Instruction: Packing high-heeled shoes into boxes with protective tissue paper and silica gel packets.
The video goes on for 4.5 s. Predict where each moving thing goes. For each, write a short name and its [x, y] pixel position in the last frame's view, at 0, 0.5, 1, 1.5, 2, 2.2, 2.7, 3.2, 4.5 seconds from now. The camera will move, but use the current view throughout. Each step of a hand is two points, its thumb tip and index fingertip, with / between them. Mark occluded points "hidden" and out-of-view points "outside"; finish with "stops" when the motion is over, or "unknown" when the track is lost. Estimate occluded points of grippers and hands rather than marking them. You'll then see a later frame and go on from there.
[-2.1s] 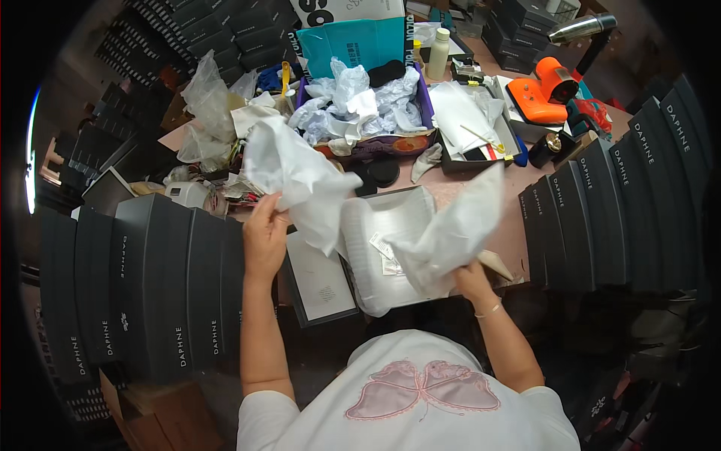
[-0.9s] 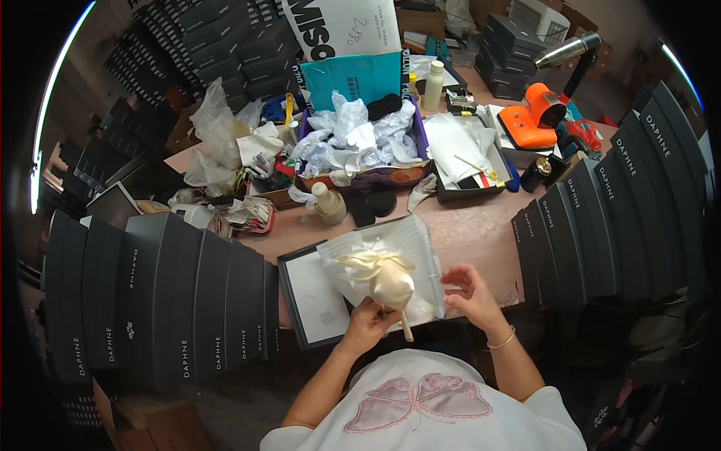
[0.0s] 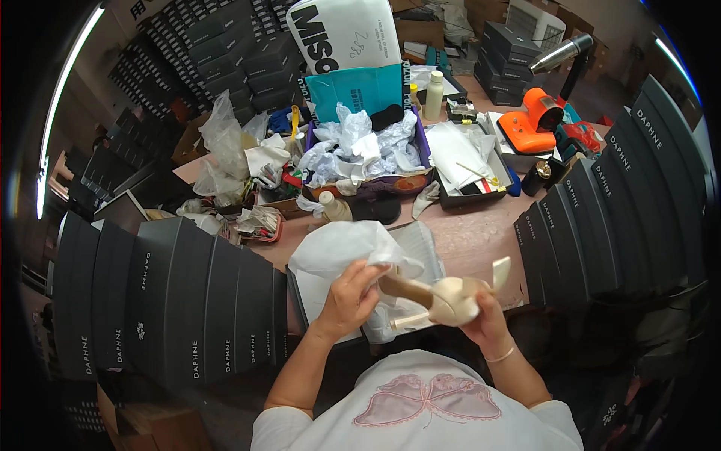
cream high-heeled shoe: [439, 298] [435, 297] [456, 278] [489, 267] [469, 257] [469, 257] [469, 257] [467, 261] [402, 272]
white shoe dust bag: [344, 250] [373, 268] [439, 264] [490, 256] [470, 253] [470, 253] [470, 253] [470, 253] [402, 270]
white ribbed protective sheet: [411, 246] [411, 246] [411, 246] [411, 246] [358, 288] [354, 285] [406, 274] [408, 271] [429, 270]
blue and white silica gel packet: [408, 288] [408, 288] [408, 288] [408, 288] [403, 281] [400, 256] hidden hidden hidden
left hand: [367, 283]/[378, 262] [379, 301]/[384, 288] [444, 331]/[459, 320] [415, 350]/[416, 342] [369, 332]/[371, 334] [376, 336]/[376, 337] [417, 335]/[414, 328] [418, 312]/[402, 288] [423, 279]/[398, 268]
right hand: [483, 290]/[456, 280] [476, 279]/[442, 282] [477, 295]/[458, 279] [470, 286]/[478, 286] [403, 279]/[402, 273] [402, 271]/[405, 256] [407, 321]/[404, 310] [476, 264]/[476, 258] [434, 297]/[440, 278]

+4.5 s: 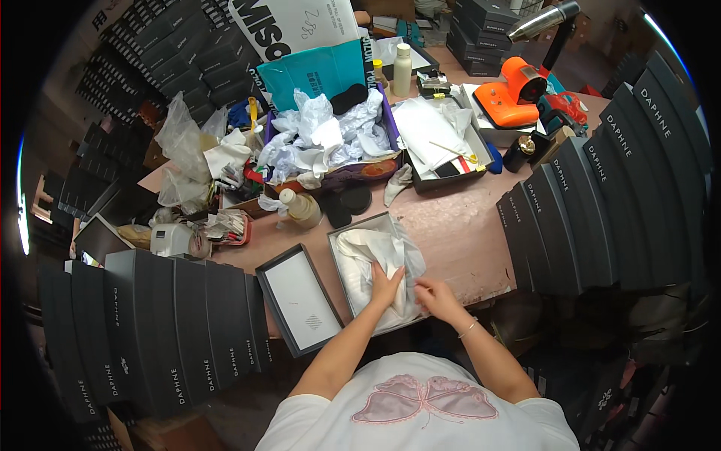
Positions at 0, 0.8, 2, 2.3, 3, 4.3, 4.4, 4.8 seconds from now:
dark grey DAPHNE box lid: [299, 300] [299, 300] [376, 270] [360, 272] hidden hidden hidden hidden
left hand: [403, 269]/[376, 258] [406, 290]/[387, 267] [350, 297]/[349, 293] [337, 303]/[354, 296] unknown
right hand: [414, 289]/[421, 267] [473, 236]/[469, 225] [395, 262]/[407, 262] [388, 294]/[401, 264] unknown

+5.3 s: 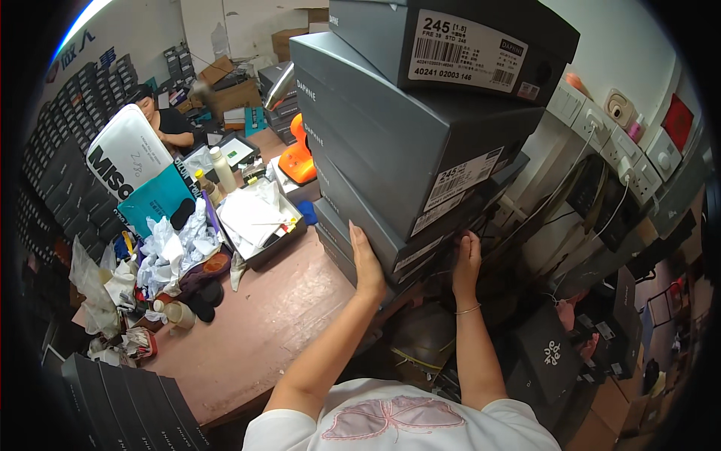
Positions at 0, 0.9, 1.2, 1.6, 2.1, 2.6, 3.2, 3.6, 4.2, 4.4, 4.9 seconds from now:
dark grey shoe box base: [451, 47] [451, 47] [451, 47] [448, 51] [438, 62] [380, 29] stops
dark grey DAPHNE box lid: [451, 6] [451, 6] [451, 6] outside [433, 4] outside outside outside hidden hidden hidden
dark grey shoe box base: [96, 406] [96, 406] [96, 406] [96, 406] [96, 406] [96, 406] [130, 425] [165, 405] [248, 354] [250, 348] [250, 348]
dark grey DAPHNE box lid: hidden hidden hidden hidden hidden hidden [94, 406] [162, 398] [241, 352] [220, 378] [196, 387]
white ribbed protective sheet: hidden hidden hidden hidden hidden hidden hidden hidden hidden [254, 347] [238, 344]
left hand: [354, 228]/[366, 217] [376, 245]/[358, 232] [302, 187]/[282, 173] [293, 12]/[290, 14] outside/[307, 14] [255, 296]/[231, 271] unknown
right hand: [467, 237]/[464, 230] [470, 223]/[453, 216] [512, 226]/[508, 207] [579, 84]/[553, 59] [553, 72]/[543, 65] [403, 306]/[395, 278] [112, 413]/[107, 387] [197, 416]/[180, 379] [259, 343]/[262, 347] [256, 408]/[241, 390] [230, 388]/[226, 383]

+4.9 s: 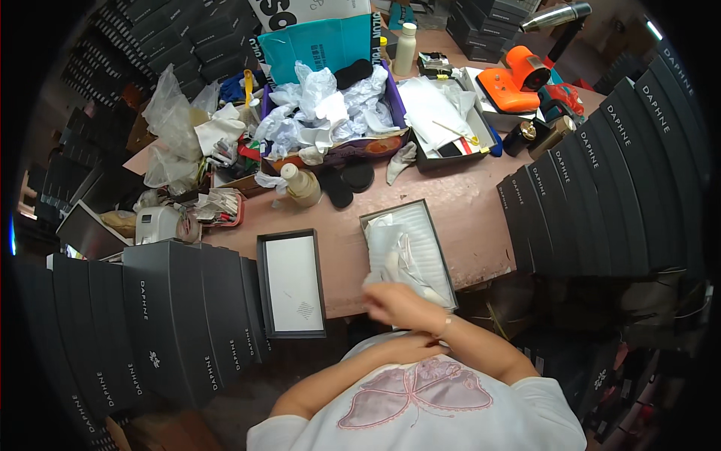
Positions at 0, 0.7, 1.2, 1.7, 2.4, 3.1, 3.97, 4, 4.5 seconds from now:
dark grey shoe box base: [408, 259] [408, 259] [408, 259] [408, 259] [408, 259] [407, 261] [386, 251] stops
white ribbed protective sheet: [406, 257] [349, 276] [344, 263] [361, 261] [418, 261] [429, 224] stops
cream high-heeled shoe: hidden [389, 253] [391, 264] [465, 224] [475, 234] stops
white shoe dust bag: hidden [399, 272] [396, 274] [467, 232] [475, 237] stops
cream high-heeled shoe: hidden hidden hidden hidden [411, 246] [411, 246] [376, 254] stops
white shoe dust bag: hidden hidden hidden hidden [416, 255] [416, 255] [386, 253] [387, 252] [374, 245]
left hand: [440, 355]/[449, 341] [392, 275]/[381, 255] [373, 297]/[357, 267] [406, 263]/[419, 238] [410, 304]/[407, 291] [371, 280]/[368, 270] [355, 263]/[365, 258] [356, 256]/[375, 255] [368, 246]/[354, 228]
right hand: [374, 308]/[368, 300] [414, 251]/[411, 231] [407, 295]/[407, 297] [471, 251]/[475, 236] [462, 258]/[459, 255] [432, 261]/[445, 237] [390, 228]/[387, 214] [391, 228]/[389, 217] [397, 297]/[389, 275]

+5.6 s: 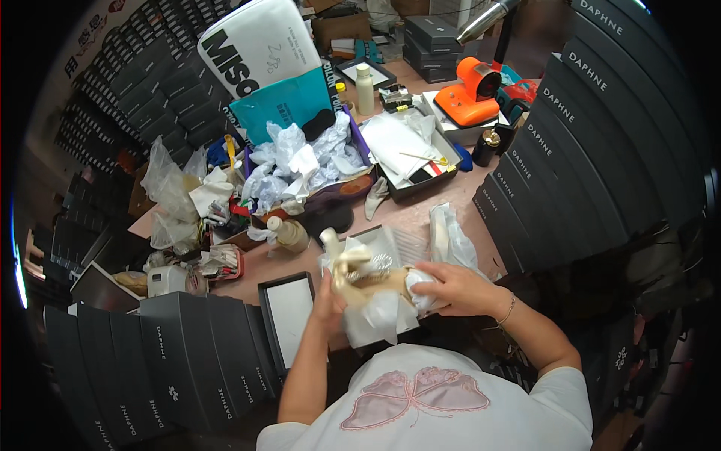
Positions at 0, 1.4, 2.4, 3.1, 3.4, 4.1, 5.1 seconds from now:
cream high-heeled shoe: [370, 282] [341, 328] [353, 326] [340, 341] [349, 346] [340, 339] [344, 345]
crumpled tissue paper stuffing: [421, 289] [360, 283] stops
white shoe toe insert: hidden [338, 318] [356, 290] [356, 290] [356, 290] [356, 290] [365, 289]
left hand: [340, 274]/[369, 281] [352, 342]/[343, 323] [324, 322]/[352, 310] [302, 298]/[311, 291] [318, 304]/[326, 296] [299, 298]/[314, 295] [329, 336]/[349, 330]
right hand: [440, 307]/[417, 290] [352, 325]/[352, 321] [325, 327]/[336, 314] [311, 340]/[315, 323] [338, 368]/[331, 342] [306, 342]/[302, 317] [369, 294]/[369, 283]

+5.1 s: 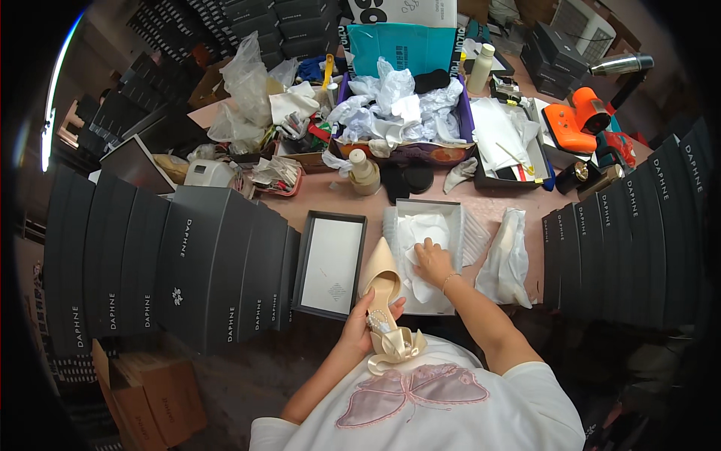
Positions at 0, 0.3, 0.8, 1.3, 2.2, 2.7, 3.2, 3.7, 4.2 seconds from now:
cream high-heeled shoe: [507, 259] [507, 259] [507, 259] [507, 259] [507, 259] [507, 259] [505, 249] [442, 230] [407, 266]
white shoe dust bag: [506, 262] [506, 262] [506, 262] [506, 262] [506, 262] [506, 262] [505, 255] [438, 242] [387, 293]
cream high-heeled shoe: [385, 304] [388, 303] [386, 304] [393, 306] [402, 296] [410, 300] [306, 271] stops
crumpled tissue paper stuffing: [427, 249] [427, 249] [438, 233] [391, 290] [401, 276] [412, 275] hidden hidden hidden
white shoe toe insert: [418, 256] [398, 287] [383, 284] hidden hidden hidden hidden hidden hidden
left hand: [371, 290]/[390, 291] [361, 286]/[389, 285] [375, 291]/[390, 293] [380, 296]/[394, 294] [388, 282]/[408, 287] [405, 291]/[417, 296] [335, 251]/[313, 235] [425, 271]/[422, 255] [366, 269]/[384, 267]
right hand: [418, 262]/[423, 252] [414, 294]/[411, 289] [431, 240]/[433, 230] [397, 276]/[382, 249] [399, 285]/[407, 252] [410, 279]/[420, 233] [496, 274]/[515, 255] [458, 268]/[468, 247] [412, 297]/[414, 266]

